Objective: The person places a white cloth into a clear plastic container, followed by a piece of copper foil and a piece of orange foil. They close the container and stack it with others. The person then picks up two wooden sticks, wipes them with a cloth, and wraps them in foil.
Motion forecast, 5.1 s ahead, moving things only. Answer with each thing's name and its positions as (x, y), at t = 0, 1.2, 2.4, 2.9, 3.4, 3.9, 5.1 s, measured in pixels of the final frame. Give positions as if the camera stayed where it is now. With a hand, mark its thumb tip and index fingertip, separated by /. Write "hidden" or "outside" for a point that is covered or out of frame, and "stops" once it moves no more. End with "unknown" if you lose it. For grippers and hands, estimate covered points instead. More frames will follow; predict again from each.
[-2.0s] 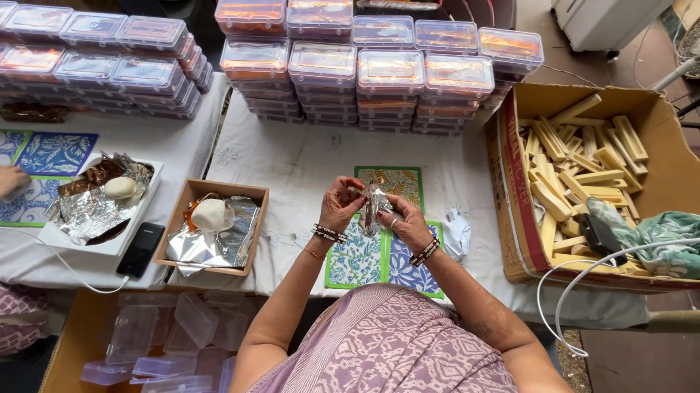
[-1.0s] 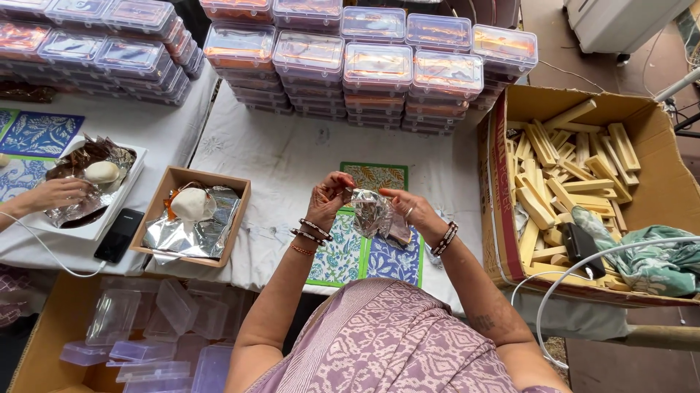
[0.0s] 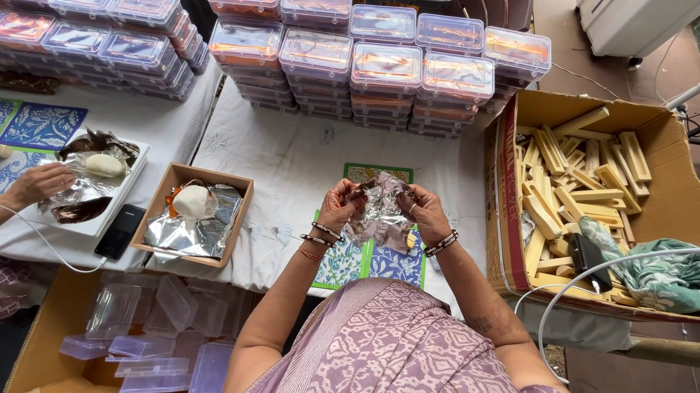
bundle of pale wooden sticks: hidden (388, 228) (384, 223) (385, 219) (386, 220) hidden (408, 235)
orange foil sheet with silver back: hidden hidden (203, 219) (213, 206) (233, 172) (370, 199) (367, 201)
left hand: (362, 199)/(355, 194) (292, 183)/(294, 180) (222, 226)/(222, 227) (194, 204)/(194, 207) (204, 177)/(207, 175) (331, 196)/(335, 188) (323, 185)/(324, 174)
right hand: (400, 198)/(397, 193) outside (396, 242)/(396, 228) (398, 240)/(398, 226) (397, 237)/(399, 224) (408, 194)/(392, 186) (408, 210)/(408, 208)

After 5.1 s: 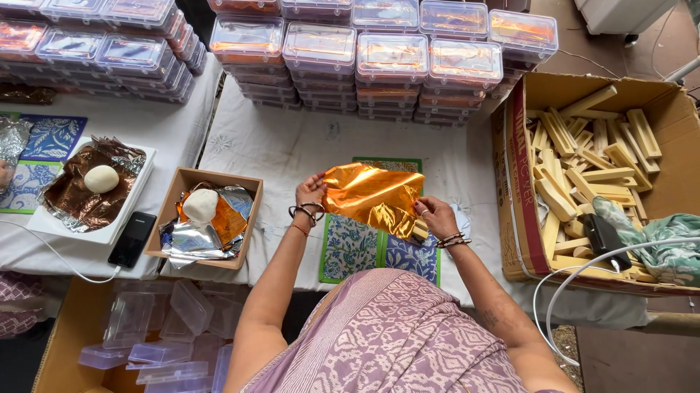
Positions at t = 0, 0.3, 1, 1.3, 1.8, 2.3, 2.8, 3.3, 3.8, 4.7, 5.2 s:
bundle of pale wooden sticks: (417, 229) (399, 213) (428, 208) (408, 197) (389, 214) (384, 221) (384, 218) (382, 218) (378, 220) stops
orange foil sheet with silver back: (372, 196) (349, 156) (371, 192) (384, 203) stops
left hand: (326, 183)/(326, 172) (314, 146)/(320, 135) (371, 225)/(378, 223) (384, 259)/(390, 244) (375, 230)/(372, 215) (367, 229)/(370, 204) (369, 225)/(369, 200) (366, 231)/(370, 205) (365, 234)/(363, 201) (370, 242)/(368, 238) (363, 237)/(365, 235)
right hand: (416, 204)/(415, 202) (406, 227)/(414, 205) (431, 226)/(443, 210) (411, 218)/(421, 198) (402, 230)/(405, 209) (404, 229)/(399, 218) (403, 218)/(400, 209) (399, 228)/(395, 203) (391, 233)/(391, 214) (395, 230)/(394, 214) (388, 238)/(391, 214)

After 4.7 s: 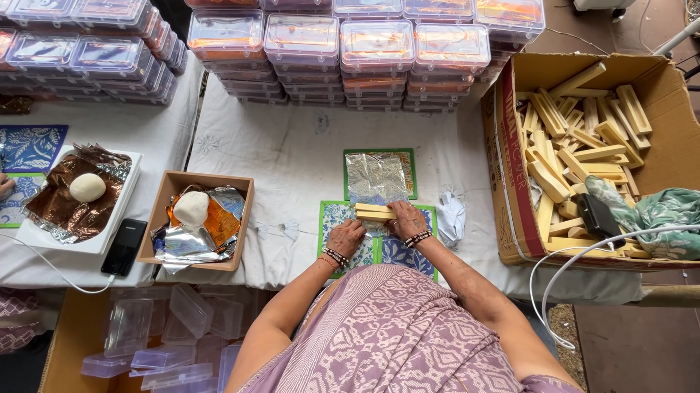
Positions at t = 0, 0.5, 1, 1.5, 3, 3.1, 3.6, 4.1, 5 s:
left hand: (365, 236)/(363, 232) (358, 231)/(360, 229) (367, 232)/(362, 219) (365, 207)/(364, 204) (364, 215)/(373, 200) (365, 216)/(371, 201) (364, 216)/(372, 201) (363, 216)/(372, 201) (367, 207)/(365, 200)
right hand: (390, 222)/(389, 206) (384, 230)/(385, 206) (392, 226)/(383, 206) (396, 216)/(391, 204) (397, 199)/(396, 201) (399, 200)/(399, 202) (427, 186)/(428, 185) (398, 201)/(405, 193) (400, 208)/(392, 198)

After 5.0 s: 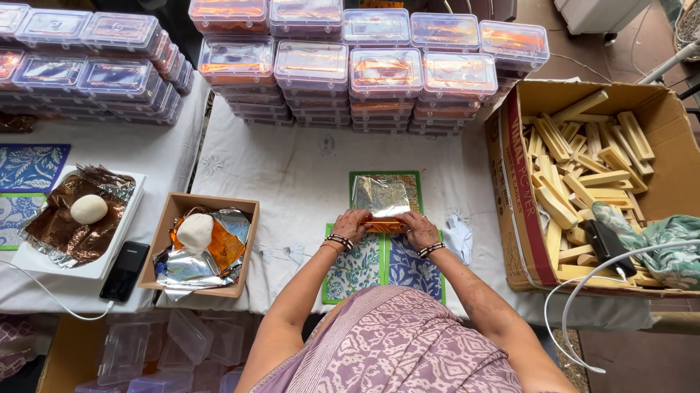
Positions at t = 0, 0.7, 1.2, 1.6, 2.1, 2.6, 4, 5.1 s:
orange foil sheet with silver back: (382, 207) (382, 204) (381, 210) (380, 209) (378, 210) (378, 226) (378, 231) (377, 235)
left hand: (371, 224)/(370, 217) (367, 214)/(370, 213) (362, 221)/(368, 211) (363, 217)/(366, 211) (366, 225)/(366, 208) (362, 230)/(365, 221) stops

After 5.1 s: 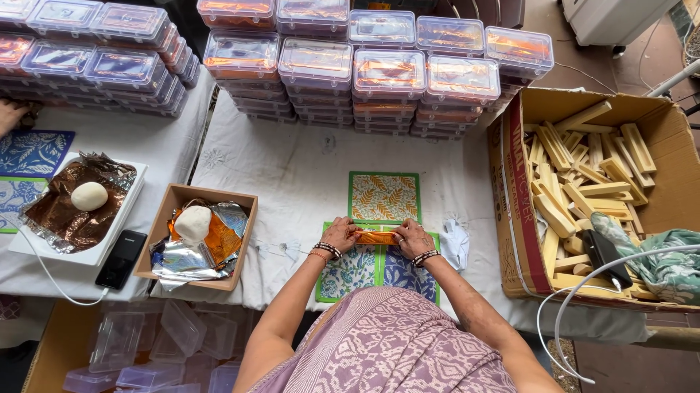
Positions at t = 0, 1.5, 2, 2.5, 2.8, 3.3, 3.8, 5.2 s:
orange foil sheet with silver back: (375, 237) (375, 238) (375, 236) (377, 232) (377, 231) (373, 227) (377, 193) (415, 190)
left hand: (359, 236)/(361, 228) (360, 246)/(361, 230) (358, 236)/(360, 226) (358, 232)/(359, 226) (357, 230)/(358, 224) (359, 227)/(360, 217) (367, 204)/(362, 173) (355, 222)/(350, 208)
right hand: (393, 235)/(392, 231) (393, 241)/(395, 222) (392, 234)/(393, 229) (398, 233)/(394, 224) (395, 242)/(393, 225) (398, 230)/(395, 219) (408, 205)/(398, 199) (430, 215)/(428, 207)

